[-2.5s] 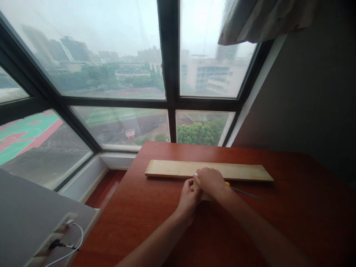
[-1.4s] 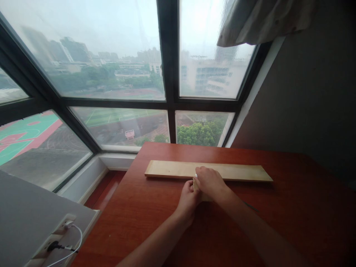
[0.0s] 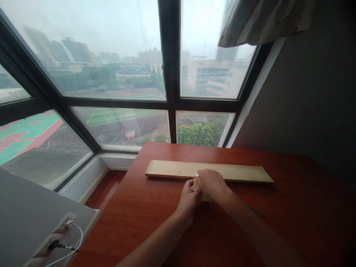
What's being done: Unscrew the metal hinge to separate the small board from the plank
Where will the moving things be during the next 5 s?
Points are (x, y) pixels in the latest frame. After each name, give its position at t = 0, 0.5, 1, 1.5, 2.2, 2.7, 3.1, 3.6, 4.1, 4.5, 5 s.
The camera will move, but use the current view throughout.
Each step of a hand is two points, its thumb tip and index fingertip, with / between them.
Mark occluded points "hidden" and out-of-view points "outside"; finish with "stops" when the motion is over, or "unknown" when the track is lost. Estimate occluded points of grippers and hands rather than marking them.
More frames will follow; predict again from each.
yellow and black screwdriver: hidden (207, 176) (219, 184) (231, 191) (225, 165) (219, 161) (220, 162) (217, 162) stops
left hand: (205, 183)/(200, 182) (204, 190)/(199, 182) stops
right hand: (198, 177)/(201, 179) (208, 175)/(207, 178) (229, 190)/(226, 193) (228, 193)/(224, 191) (229, 153)/(229, 146) (220, 149)/(220, 145) (221, 150)/(221, 145) (218, 150)/(217, 147) (217, 150)/(217, 146) (215, 152)/(216, 147) (218, 156)/(217, 146)

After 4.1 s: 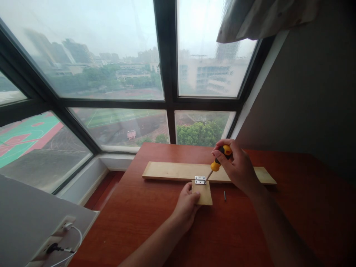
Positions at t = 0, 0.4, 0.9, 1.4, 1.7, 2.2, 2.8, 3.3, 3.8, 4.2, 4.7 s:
right hand: (216, 152)/(216, 148) (214, 154)/(215, 148) (217, 158)/(216, 147) (215, 158)/(215, 148) (221, 158)/(222, 144) (221, 163)/(218, 149) (220, 164)/(214, 151) (223, 160)/(225, 141) (222, 168)/(216, 149) (222, 163)/(218, 149) (223, 163)/(220, 153)

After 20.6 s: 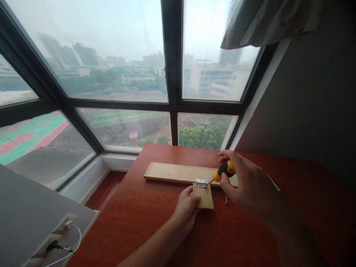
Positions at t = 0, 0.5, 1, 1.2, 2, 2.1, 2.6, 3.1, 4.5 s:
right hand: (225, 172)/(219, 157) (221, 168)/(220, 155) (222, 169)/(219, 156) (223, 172)/(219, 155) (223, 167)/(223, 157) (225, 169)/(223, 157) (223, 171)/(222, 158) (223, 170)/(221, 156) (220, 166)/(223, 152)

